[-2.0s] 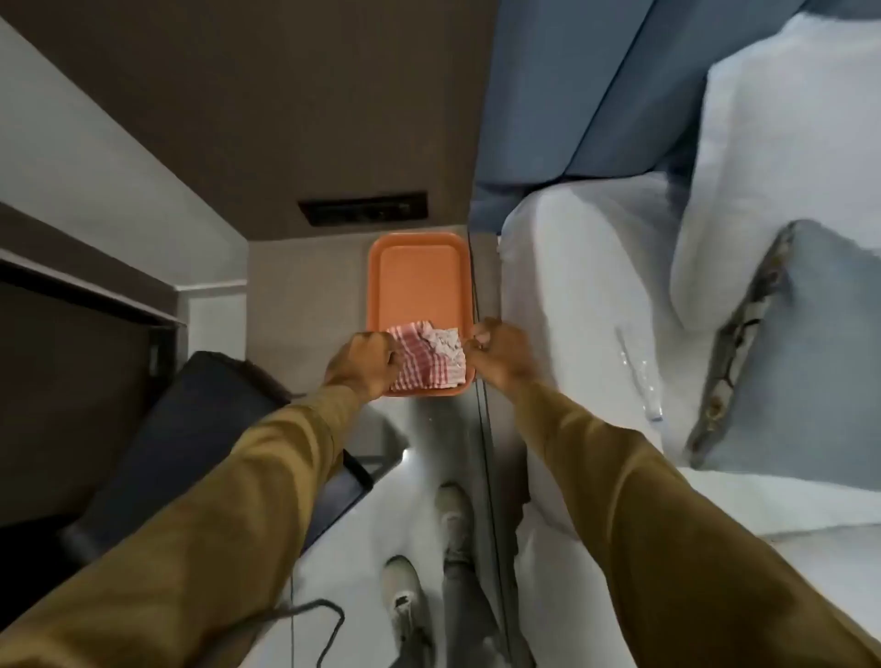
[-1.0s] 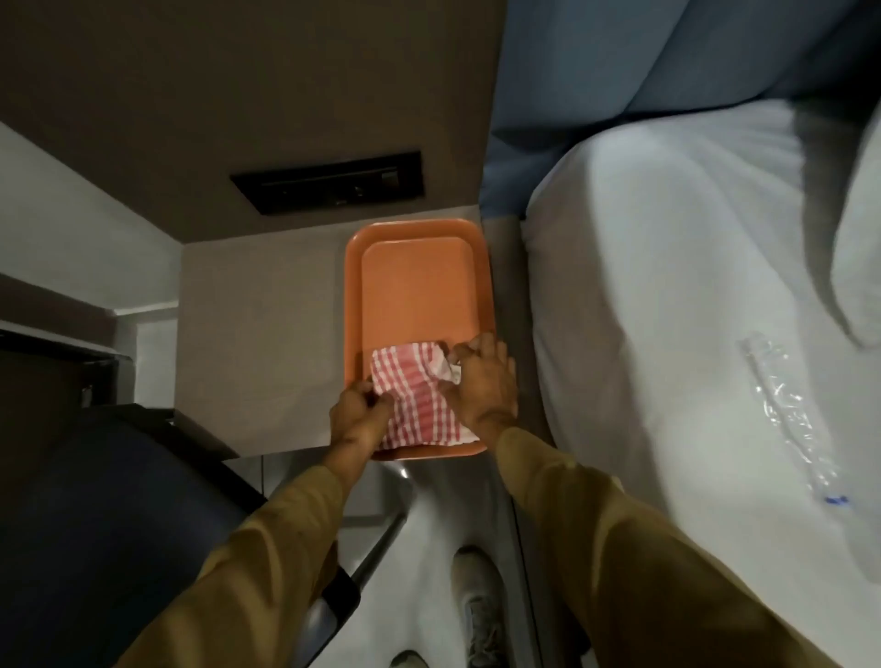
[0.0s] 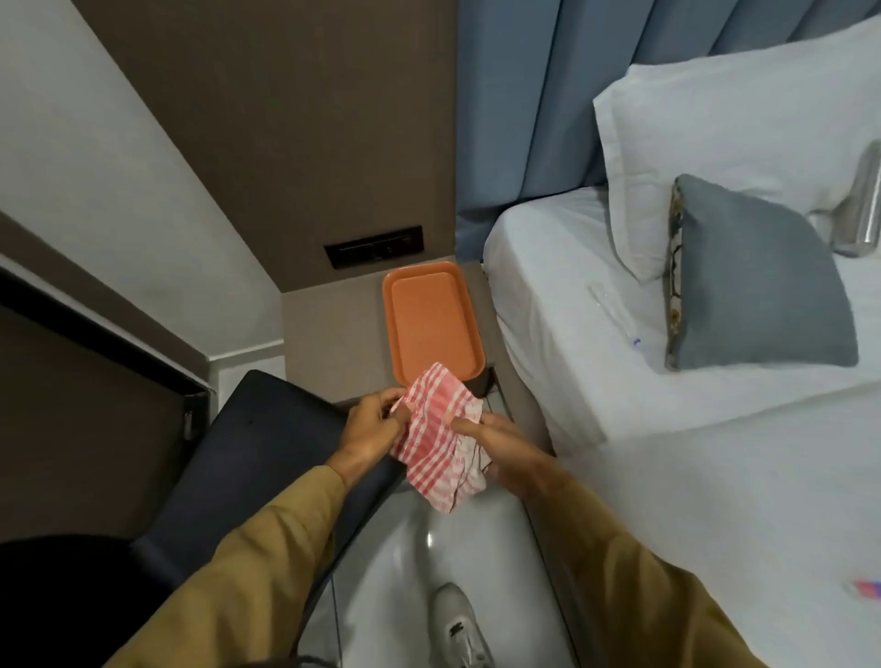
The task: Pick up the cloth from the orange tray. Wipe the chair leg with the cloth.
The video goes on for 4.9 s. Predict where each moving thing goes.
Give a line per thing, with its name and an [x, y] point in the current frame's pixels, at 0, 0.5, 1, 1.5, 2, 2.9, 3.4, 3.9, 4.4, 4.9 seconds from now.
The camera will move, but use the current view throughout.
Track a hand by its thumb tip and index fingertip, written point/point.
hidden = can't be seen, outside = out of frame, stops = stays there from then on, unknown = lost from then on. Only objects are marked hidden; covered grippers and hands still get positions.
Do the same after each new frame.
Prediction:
red and white checkered cloth: [440, 435] [423, 610] outside [312, 663] [317, 661] outside [332, 663] [314, 660] [319, 660] outside
left hand: [409, 407]/[418, 400] [341, 554]/[340, 512] [337, 582]/[347, 533] [344, 574]/[349, 527] stops
right hand: [443, 417]/[434, 416] [443, 598]/[438, 583] outside outside outside outside outside/[324, 662] [312, 666]/[302, 654] [328, 640]/[314, 650] outside/[329, 661]

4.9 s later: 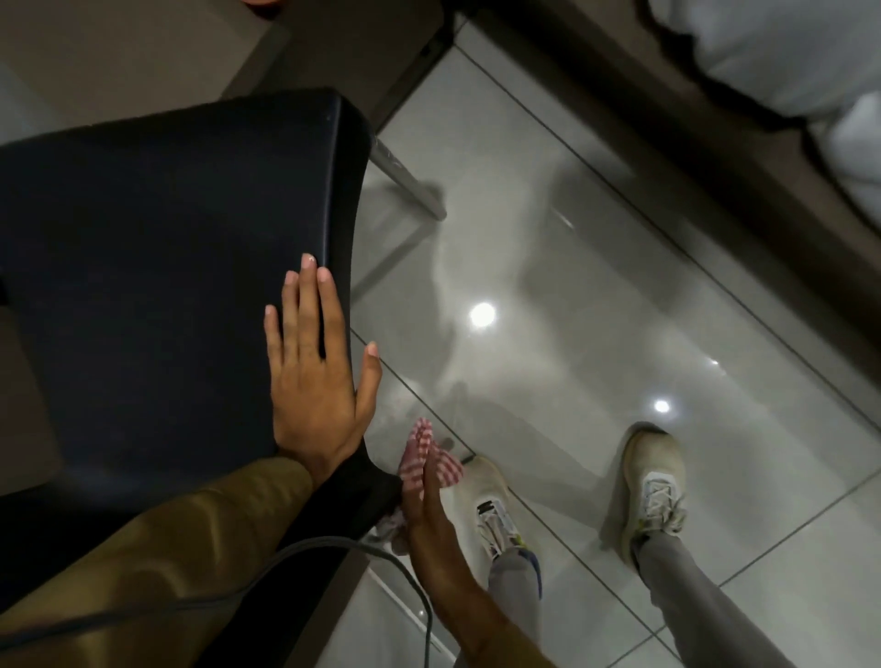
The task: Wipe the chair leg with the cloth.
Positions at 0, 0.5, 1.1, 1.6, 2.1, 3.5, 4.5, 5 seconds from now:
red and white checkered cloth: [423, 466] [425, 446] [411, 477] [472, 357] [360, 84] [391, 141] [399, 157] [384, 124]
left hand: [366, 338]/[312, 273] [364, 337]/[313, 275] [362, 347]/[315, 276] [334, 169]/[299, 97] [332, 113]/[325, 71] [346, 111]/[322, 49] [357, 115]/[321, 46] [354, 101]/[322, 48]
right hand: [411, 475]/[426, 448] [424, 436]/[430, 429] [420, 486]/[412, 491] [486, 335]/[483, 331] [359, 115]/[360, 83] [403, 155]/[392, 147] [411, 170]/[403, 164] [391, 141]/[380, 135]

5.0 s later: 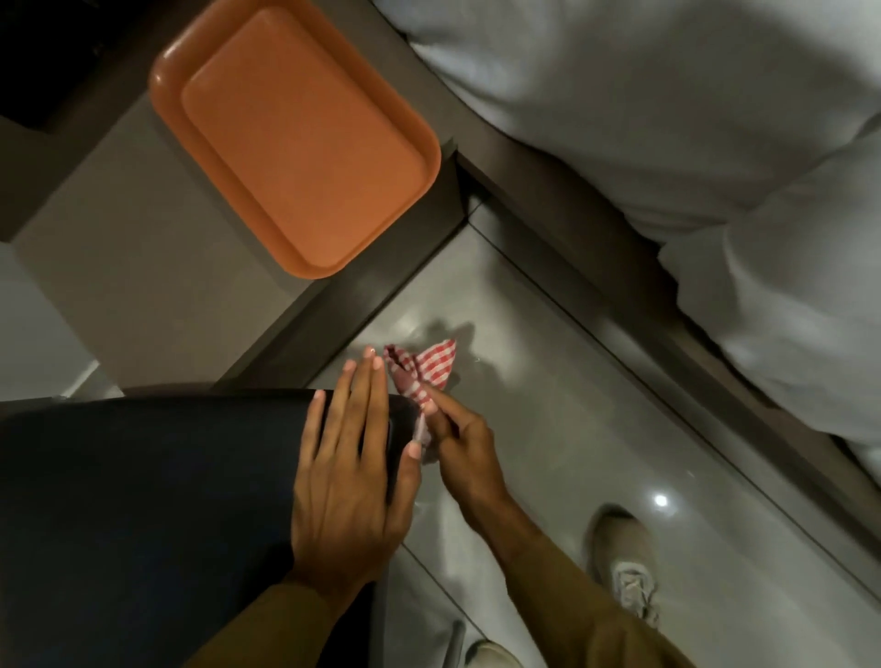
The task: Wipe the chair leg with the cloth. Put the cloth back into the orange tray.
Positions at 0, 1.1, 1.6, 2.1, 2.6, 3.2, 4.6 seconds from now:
red and white checkered cloth: [420, 381] [462, 336] [419, 251] [283, 118] [270, 110] [318, 152] [298, 138]
left hand: [408, 434]/[374, 364] [449, 386]/[404, 301] [345, 282]/[372, 276] [267, 197]/[261, 189] [236, 144]/[224, 132] [278, 169]/[284, 197] [279, 216]/[262, 214]
right hand: [428, 404]/[414, 387] [487, 376]/[451, 358] [433, 160]/[401, 168] [362, 80]/[366, 98] [321, 78]/[334, 78] [369, 165]/[373, 141] [358, 89]/[368, 108]

